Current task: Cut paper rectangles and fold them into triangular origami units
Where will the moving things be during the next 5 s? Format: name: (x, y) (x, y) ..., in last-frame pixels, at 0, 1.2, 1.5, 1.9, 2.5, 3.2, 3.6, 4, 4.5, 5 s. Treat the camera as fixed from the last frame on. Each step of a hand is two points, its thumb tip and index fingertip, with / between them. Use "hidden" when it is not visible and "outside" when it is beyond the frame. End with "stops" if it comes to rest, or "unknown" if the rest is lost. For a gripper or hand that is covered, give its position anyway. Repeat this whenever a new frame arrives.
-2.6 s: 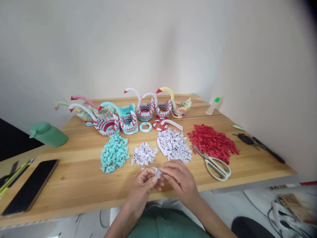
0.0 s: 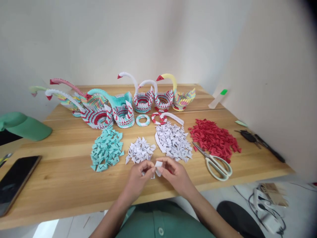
small white origami paper: (158, 167) (156, 173) (157, 171) (157, 172) (157, 169) (163, 167) (160, 165) (158, 161) (158, 164) (155, 163)
right hand: (158, 167)/(156, 165) (164, 169)/(156, 171) (166, 166)/(157, 166) (159, 167)/(157, 170) (158, 166)/(156, 168) (163, 159)/(167, 165) (163, 157)/(163, 165) (158, 163)/(162, 170) (156, 162)/(161, 169) (160, 164)/(158, 166)

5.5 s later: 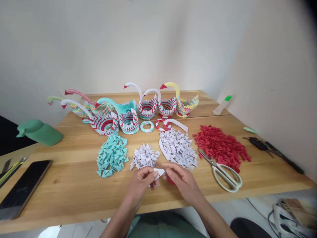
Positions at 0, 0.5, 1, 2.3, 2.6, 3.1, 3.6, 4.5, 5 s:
small white origami paper: (159, 173) (161, 176) (161, 175) (159, 178) (159, 177) (160, 179) (160, 179) (162, 181) (164, 181)
left hand: (159, 171)/(157, 179) (161, 172)/(160, 181) (163, 171)/(161, 181) (161, 177)/(158, 187) (159, 179)/(160, 188) (161, 180)/(159, 190) (158, 180)/(154, 191) (162, 183)/(159, 192) (163, 185)/(161, 192)
right hand: (166, 170)/(161, 167) (169, 167)/(163, 176) (165, 173)/(163, 177) (165, 176)/(161, 182) (164, 175)/(164, 181) (164, 178)/(161, 176) (161, 177)/(158, 177) (162, 178)/(165, 185) (164, 175)/(169, 185)

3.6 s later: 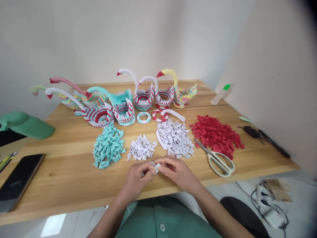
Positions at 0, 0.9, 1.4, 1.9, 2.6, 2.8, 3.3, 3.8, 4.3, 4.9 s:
small white origami paper: (157, 168) (159, 170) (161, 170) (161, 170) (161, 172) (160, 170) (162, 167) stops
left hand: (156, 169)/(152, 179) (159, 172)/(157, 180) (160, 173)/(159, 180) (159, 171)/(156, 178) (157, 173)/(159, 178) (157, 172)/(157, 175) (158, 168)/(155, 175) (161, 170)/(159, 177) stops
right hand: (158, 167)/(155, 166) (159, 167)/(162, 173) (161, 164)/(166, 173) (162, 164)/(168, 174) (161, 165)/(168, 177) (162, 166)/(166, 177) (166, 166)/(164, 173) (165, 166)/(166, 173) (164, 166)/(167, 174) (164, 165)/(169, 174)

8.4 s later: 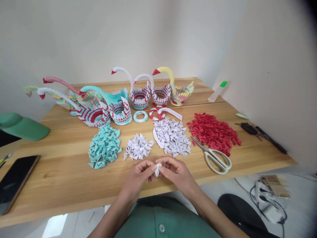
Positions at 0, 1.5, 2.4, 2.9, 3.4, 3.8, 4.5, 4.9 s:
left hand: (157, 165)/(155, 174) (157, 164)/(154, 173) (156, 162)/(154, 165) (155, 164)/(157, 168) (151, 166)/(154, 169) (154, 169)/(161, 166) (152, 165)/(155, 159) (155, 169)/(158, 163)
right hand: (159, 167)/(155, 165) (158, 166)/(154, 165) (159, 163)/(156, 164) (160, 163)/(157, 163) (156, 165)/(151, 162) (161, 166)/(155, 163) (162, 169)/(156, 162) (161, 170)/(158, 173)

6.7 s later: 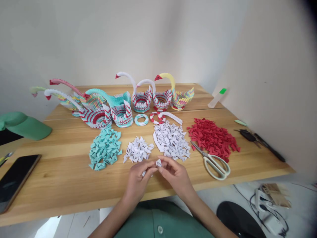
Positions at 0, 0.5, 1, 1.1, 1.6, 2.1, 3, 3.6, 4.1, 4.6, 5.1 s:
small white origami paper: (158, 163) (157, 166) (156, 166) (155, 166) (156, 168) (156, 170) (155, 166) (157, 168) (156, 170) (160, 169) (161, 166)
left hand: (156, 166)/(158, 167) (151, 165)/(156, 162) (153, 167)/(154, 171) (153, 166)/(154, 170) (154, 166)/(156, 172) (155, 166)/(155, 171) (153, 167)/(155, 171) (155, 166)/(155, 173) (155, 167)/(153, 174) (160, 169)/(159, 177) (157, 171)/(158, 175)
right hand: (159, 167)/(156, 158) (157, 171)/(155, 161) (157, 171)/(153, 162) (157, 171)/(153, 162) (157, 165)/(156, 166) (157, 164)/(154, 166) (158, 169)/(153, 165) (158, 164)/(158, 166) (158, 167)/(156, 170) (162, 165)/(160, 167) (161, 166)/(159, 167)

